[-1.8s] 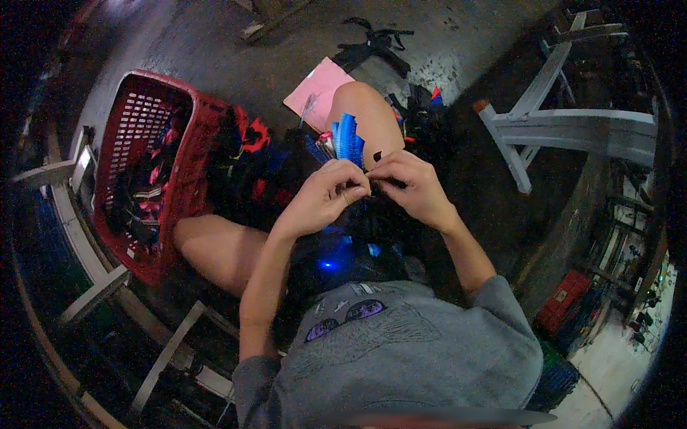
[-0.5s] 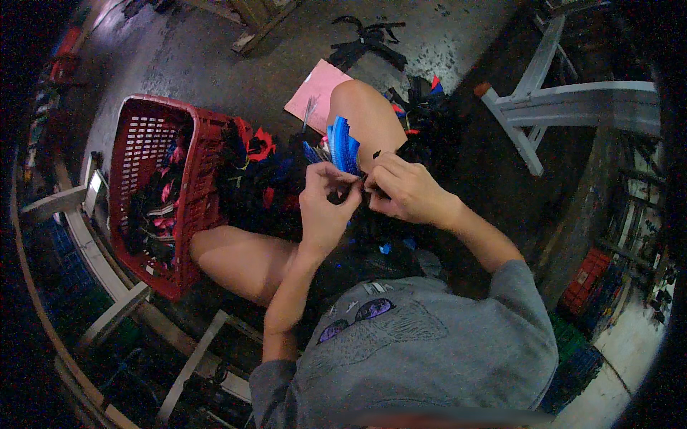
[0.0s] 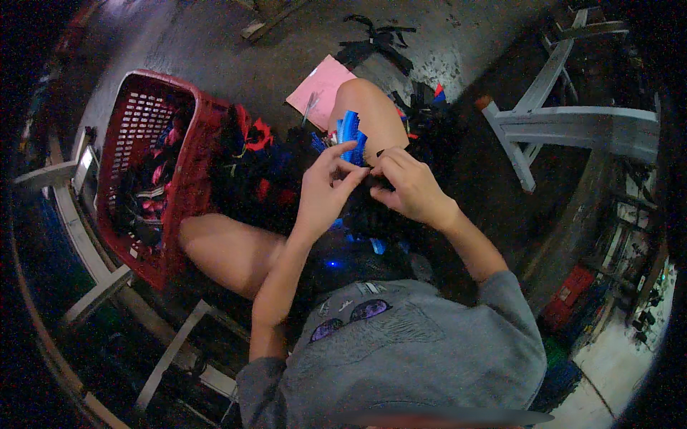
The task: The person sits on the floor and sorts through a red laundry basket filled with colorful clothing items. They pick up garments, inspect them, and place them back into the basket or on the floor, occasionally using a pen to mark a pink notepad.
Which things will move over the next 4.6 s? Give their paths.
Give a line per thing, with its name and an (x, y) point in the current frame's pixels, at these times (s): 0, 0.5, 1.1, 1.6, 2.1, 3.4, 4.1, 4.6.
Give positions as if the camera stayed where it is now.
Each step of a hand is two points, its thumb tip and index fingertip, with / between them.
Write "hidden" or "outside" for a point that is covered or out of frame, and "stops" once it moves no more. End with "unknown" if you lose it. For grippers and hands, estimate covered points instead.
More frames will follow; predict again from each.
red plastic laundry basket: (159, 175) (159, 175) (159, 175) (161, 167) (158, 173) (156, 166) (161, 163) (160, 160)
tied bundle of bright blue, pink and black straps: (354, 172) (364, 170) (416, 133) stops
pen with blue cap: (311, 104) (311, 104) (311, 104) (311, 104) (311, 104) (311, 104) (311, 104) (318, 117)
left hand: (360, 171)/(351, 150) (322, 169)/(311, 153) (171, 205)/(168, 201) (158, 220)/(157, 223) (154, 219)/(153, 220) (159, 214)/(160, 217) stops
right hand: (374, 190)/(378, 170) (397, 175)/(398, 147) (494, 154)/(491, 151) (439, 167)/(438, 162) (406, 127)/(406, 121) (184, 129)/(186, 124) (313, 133)/(326, 129) (320, 131)/(334, 132)

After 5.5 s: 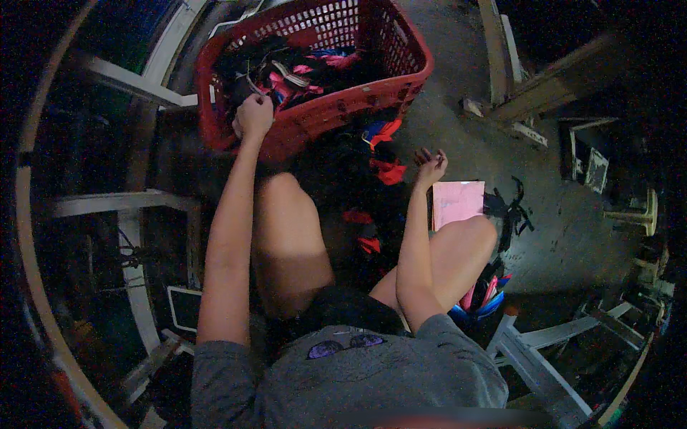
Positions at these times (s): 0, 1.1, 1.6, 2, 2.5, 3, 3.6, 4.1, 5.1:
red plastic laundry basket: (311, 70) (313, 68) (340, 101) (350, 98) (360, 87) (365, 96) (356, 96) (360, 100) (355, 95)
pen with blue cap: (435, 158) (379, 66) (406, 146) (438, 132) (452, 107) (450, 92) (449, 121) (449, 93) (445, 28)
bundle of pink and black straps: hidden (319, 118) (319, 118) (319, 118) (319, 118) (319, 118) (319, 118) (342, 120) (414, 67)
left hand: (266, 96)/(261, 98) (298, 89)/(292, 95) (310, 122)/(304, 128) (347, 138)/(341, 143) (383, 147)/(370, 149) (286, 146)/(277, 136) (272, 127)/(271, 129) (269, 122)/(270, 124) (250, 139)/(240, 130)
right hand: (436, 154)/(435, 153) (390, 88)/(389, 72) (417, 164)/(416, 156) (440, 144)/(451, 143) (455, 122)/(463, 109) (449, 106)/(455, 95) (448, 131)/(457, 126) (362, 118)/(382, 107) (405, 69)/(430, 49)

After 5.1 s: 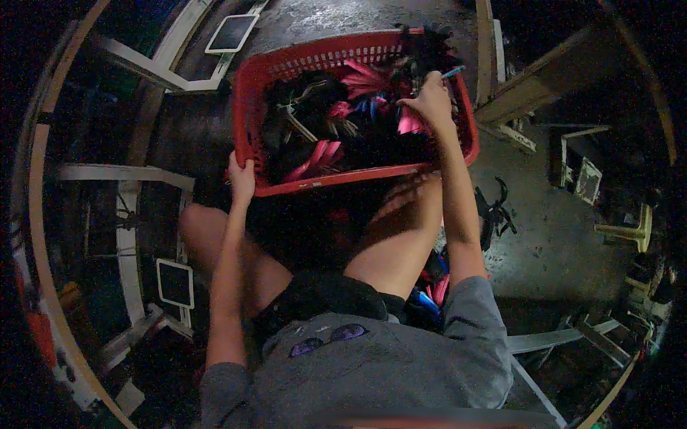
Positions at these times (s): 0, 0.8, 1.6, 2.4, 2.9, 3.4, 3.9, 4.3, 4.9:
red plastic laundry basket: (352, 113) (349, 120) (354, 116) (352, 114) (348, 116) (338, 117) (342, 118) (338, 120) (336, 115)
pen with blue cap: (449, 74) (453, 138) (450, 135) (476, 144) (455, 136) (360, 101) hidden hidden hidden
bundle of beige-striped black straps: (301, 109) (312, 114) (291, 135) (379, 125) hidden hidden hidden hidden hidden
bundle of pink and black straps: (413, 91) (407, 116) (407, 116) (407, 116) hidden hidden hidden hidden hidden
bundle of long black and blue straps: hidden hidden hidden hidden (310, 109) (327, 109) (347, 69) (345, 133) (400, 102)
left hand: (249, 160)/(238, 149) (302, 112)/(290, 112) (299, 142)/(308, 148) (363, 127)/(345, 106) (260, 122)/(254, 104) (258, 122)/(258, 105) (259, 123)/(257, 108) (251, 126)/(247, 112) (251, 123)/(248, 110)
right hand: (403, 95)/(431, 76) (435, 131)/(443, 143) (434, 130)/(443, 140) (464, 132)/(459, 145) (433, 127)/(442, 137) (345, 117)/(350, 108) (384, 110)/(383, 103) (365, 195)/(378, 173) (447, 156)/(444, 146)

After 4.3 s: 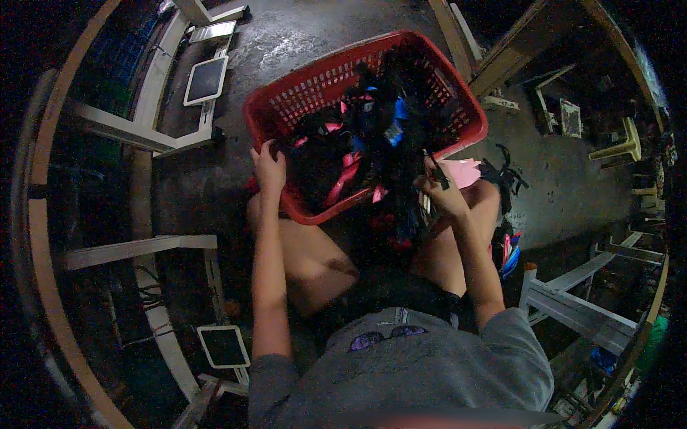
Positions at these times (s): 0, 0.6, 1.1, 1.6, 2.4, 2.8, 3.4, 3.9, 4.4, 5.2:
red plastic laundry basket: (363, 127) (360, 122) (350, 132) (348, 133) (345, 128) (338, 128) (339, 126) (340, 129) (343, 133) (340, 140)
bundle of long black and blue straps: (391, 127) (420, 93) (411, 115) (412, 106) (412, 106) hidden hidden hidden hidden hidden
bundle of pink and black straps: (345, 175) (345, 175) (345, 175) (345, 175) (343, 177) (424, 90) (384, 107) stops
bundle of dark blue and black fabric pieces: hidden hidden hidden hidden hidden hidden (354, 138) (385, 97) (394, 86) hidden
left hand: (278, 152)/(269, 140) (278, 149)/(271, 137) (270, 155)/(266, 141) (269, 156)/(265, 142) (275, 154)/(267, 134) (276, 153)/(262, 131) (269, 150)/(259, 130) (264, 153)/(254, 132) (270, 153)/(260, 132) (280, 155)/(268, 135)
right hand: (419, 179)/(420, 158) (470, 127)/(462, 122) (393, 102)/(395, 105) (405, 140)/(406, 137) (341, 183)/(326, 172) (426, 79)/(424, 54) (346, 137)/(345, 131) (392, 99)/(385, 97) (412, 88)/(414, 75) (326, 133)/(326, 124)

